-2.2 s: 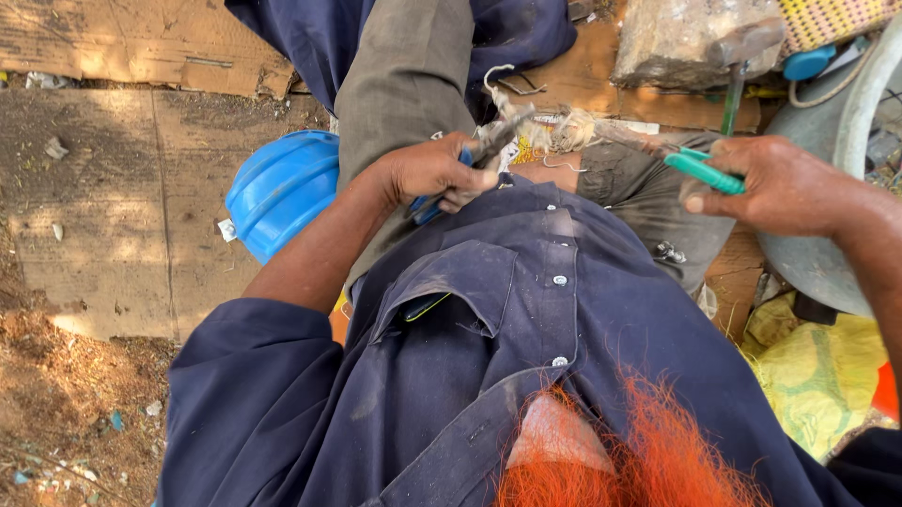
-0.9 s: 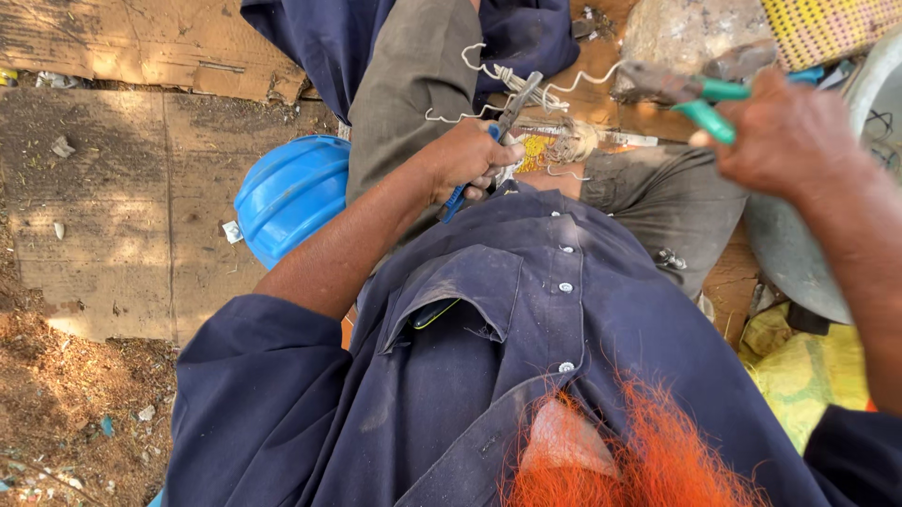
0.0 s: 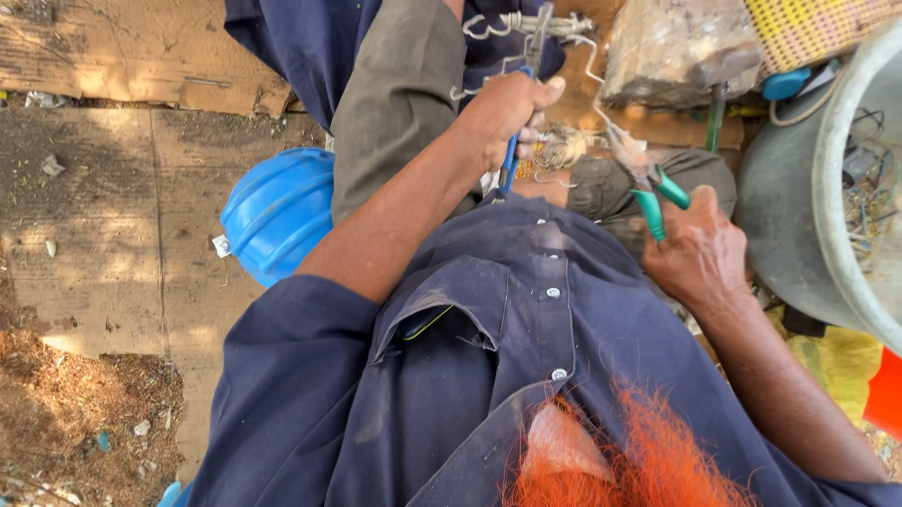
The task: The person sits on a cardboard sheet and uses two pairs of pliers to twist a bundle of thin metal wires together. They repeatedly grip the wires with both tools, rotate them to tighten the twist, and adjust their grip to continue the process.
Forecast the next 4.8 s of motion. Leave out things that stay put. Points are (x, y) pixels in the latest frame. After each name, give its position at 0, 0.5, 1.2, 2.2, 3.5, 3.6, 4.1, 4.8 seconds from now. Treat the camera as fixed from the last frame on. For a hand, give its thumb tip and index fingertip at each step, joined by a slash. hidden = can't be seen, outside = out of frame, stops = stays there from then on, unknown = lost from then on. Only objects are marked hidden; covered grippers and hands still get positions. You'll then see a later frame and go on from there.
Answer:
green-handled pliers: (643, 177) (797, 144) outside (700, 10) outside outside outside outside
blue-handled pliers: (524, 85) (502, 115) (443, 104) (424, 169) (436, 165) stops
twisted wire bundle: (543, 25) (556, 79) (468, 61) (439, 134) (453, 133) (453, 141) (454, 136) (454, 133)
left hand: (562, 82)/(536, 105) (524, 149)/(516, 145) (461, 140)/(447, 119) (443, 187)/(426, 188) (450, 186)/(437, 174) stops
right hand: (638, 224)/(662, 209) (795, 187)/(799, 170) (901, 125)/outside (671, 64)/(693, 52) (707, 22)/outside (702, 27)/outside (617, 67)/(622, 77) (519, 167)/(529, 129)

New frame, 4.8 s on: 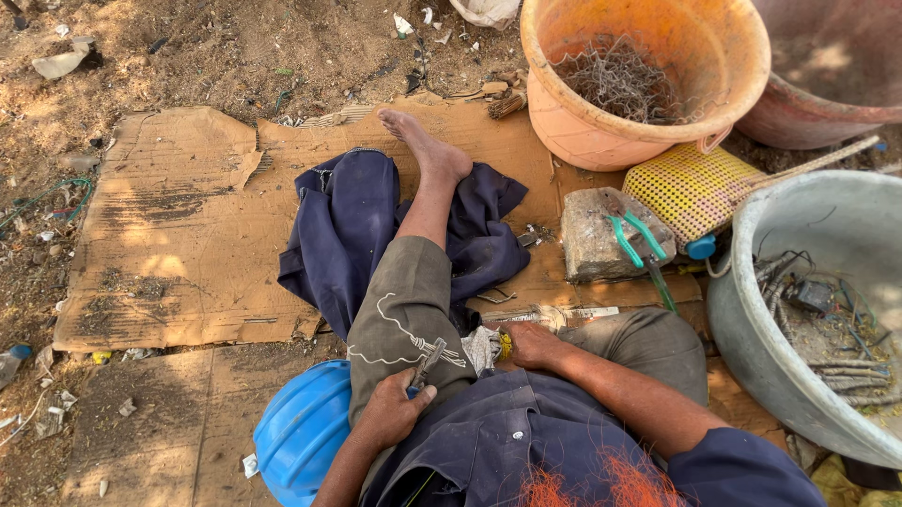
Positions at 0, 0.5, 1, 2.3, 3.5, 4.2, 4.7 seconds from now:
short hooked wire strand: hidden (516, 325) (515, 306) (528, 298) (608, 252) hidden hidden
right hand: (497, 366)/(501, 333) (520, 355)/(528, 332) (539, 335)/(532, 325) (550, 331)/(537, 317) (592, 289)/(593, 277) (581, 294)/(579, 292) (522, 326)/(525, 289)

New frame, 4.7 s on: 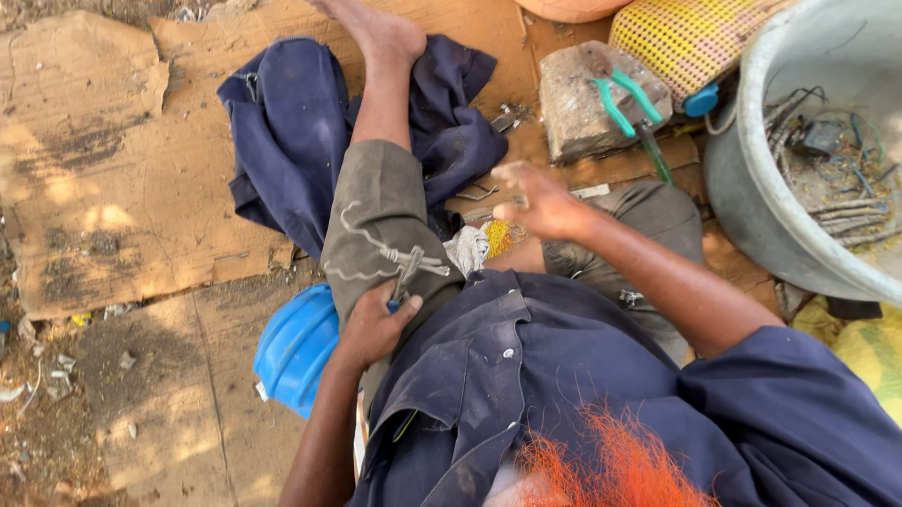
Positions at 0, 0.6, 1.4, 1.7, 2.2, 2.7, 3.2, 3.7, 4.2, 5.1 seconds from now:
blue-handled pliers: (400, 286) (435, 291) (436, 288) (435, 290) (438, 292) (431, 295) (425, 298) (422, 305) (380, 300) hidden
twisted wire bundle: (407, 261) (482, 253) (483, 261) (482, 264) (482, 269) (467, 277) (459, 281) (461, 277) (455, 274) (460, 256)
left hand: (418, 297)/(406, 280) (469, 306)/(462, 287) (458, 311)/(442, 300) (455, 313)/(437, 304) (449, 319)/(432, 314) (442, 320)/(427, 314) (435, 324)/(418, 318) (421, 339)/(411, 327) (388, 322)/(360, 307) (453, 267)/(447, 245)
right hand: (497, 215)/(496, 171) (483, 226)/(456, 218) (472, 238)/(454, 228) (472, 236)/(455, 232) (464, 243)/(458, 253) (452, 255)/(441, 274) (449, 266)/(442, 280) (449, 260)/(444, 275) (447, 278)/(450, 287) (464, 277)/(457, 274)

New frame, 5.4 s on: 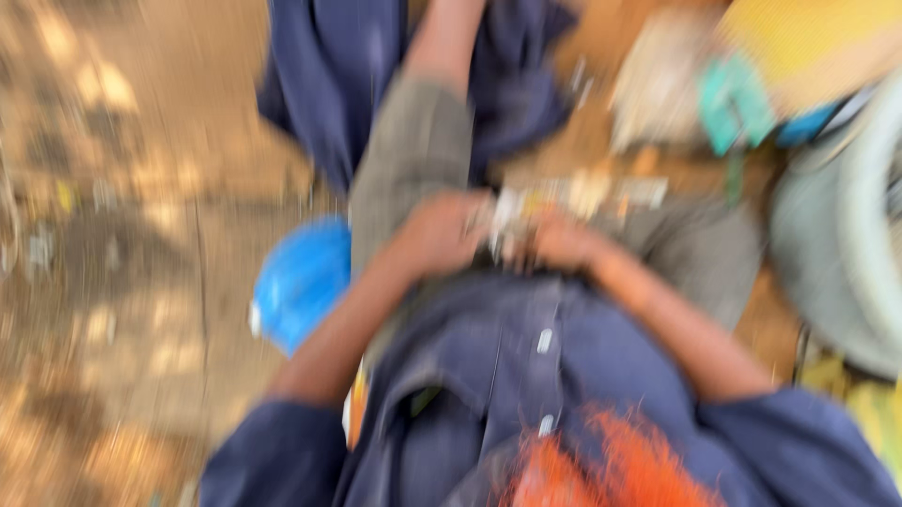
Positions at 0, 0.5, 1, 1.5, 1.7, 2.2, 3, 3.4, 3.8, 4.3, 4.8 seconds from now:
twisted wire bundle: (505, 232) (492, 216) (492, 214) (490, 216) (481, 206) (455, 155) (424, 136) (427, 146) (431, 142) (418, 131) (432, 136)
long crooked wire strand: hidden hidden hidden hidden hidden (484, 178) (485, 214) (485, 229) (477, 218) (500, 159) (612, 86)
thin wavy wire strand: hidden hidden hidden hidden (468, 225) (456, 245) stops
left hand: (500, 223)/(503, 206) (479, 226)/(466, 227) (471, 213)/(459, 225) (468, 208)/(461, 221) (460, 199)/(451, 216) (437, 154)/(445, 180) (406, 141)/(424, 161) (407, 147)/(424, 171) (409, 145)/(427, 168) (400, 139)/(420, 159) (413, 148)/(432, 167)
right hand: (502, 239)/(494, 247) (499, 247)/(503, 253) (508, 231)/(509, 239) (508, 234)/(502, 235) (508, 232)/(512, 241) (506, 241)/(512, 249) (498, 259)/(484, 238) (497, 252)/(489, 241) (495, 255)/(486, 237) (520, 200)/(515, 200) (601, 125)/(589, 132)

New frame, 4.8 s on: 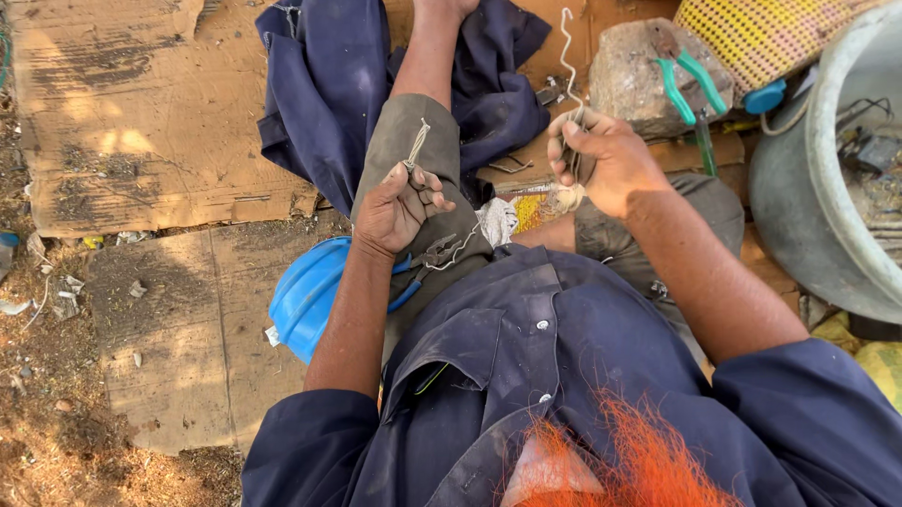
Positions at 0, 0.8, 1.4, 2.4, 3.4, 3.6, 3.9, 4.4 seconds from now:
twisted wire bundle: (414, 152) (413, 155) (414, 155) (511, 179) (513, 134) (520, 132) (506, 132) (426, 129)
long crooked wire strand: (572, 87) (581, 120) (571, 148) (559, 146) (510, 242) (518, 230) (594, 230) (712, 250)
left hand: (397, 165)/(417, 181) (395, 166)/(414, 184) (395, 167)/(413, 186) (498, 188)/(506, 203) (481, 151)/(501, 173) (489, 150)/(508, 173) (479, 146)/(500, 170) (406, 143)/(422, 159)
right hand: (567, 125)/(557, 132) (583, 132)/(566, 142) (577, 155)/(556, 168) (566, 155)/(549, 174) (516, 254)/(510, 263) (527, 241)/(519, 252) (615, 248)/(601, 229) (727, 269)/(715, 258)

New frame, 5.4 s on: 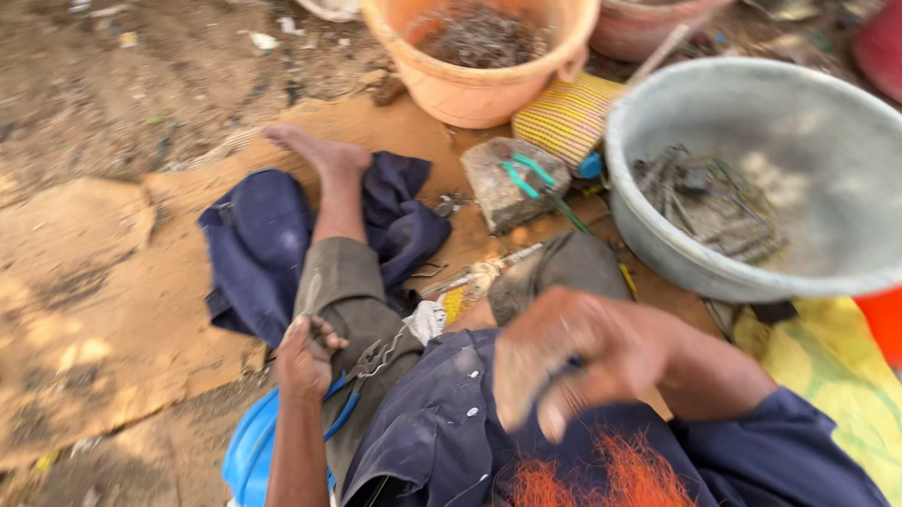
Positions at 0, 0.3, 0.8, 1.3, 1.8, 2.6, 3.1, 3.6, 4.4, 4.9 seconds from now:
twisted wire bundle: (309, 303) (306, 310) (304, 311) (298, 307) (301, 306) (388, 321) (417, 344) (419, 333) (393, 330) (377, 340)
left hand: (302, 318)/(318, 322) (299, 325)/(316, 329) (293, 327)/(311, 332) (293, 325)/(311, 330) (289, 325)/(309, 329) (363, 334)/(378, 355) (381, 346)/(388, 369) (386, 341)/(392, 357) (361, 321)/(386, 321) (349, 323)/(369, 330)
right hand: (552, 436)/(525, 417) outside outside outside outside (452, 336)/(435, 289) (442, 351)/(446, 350) (442, 334)/(443, 344) (431, 350)/(436, 340) (414, 417)/(389, 392)

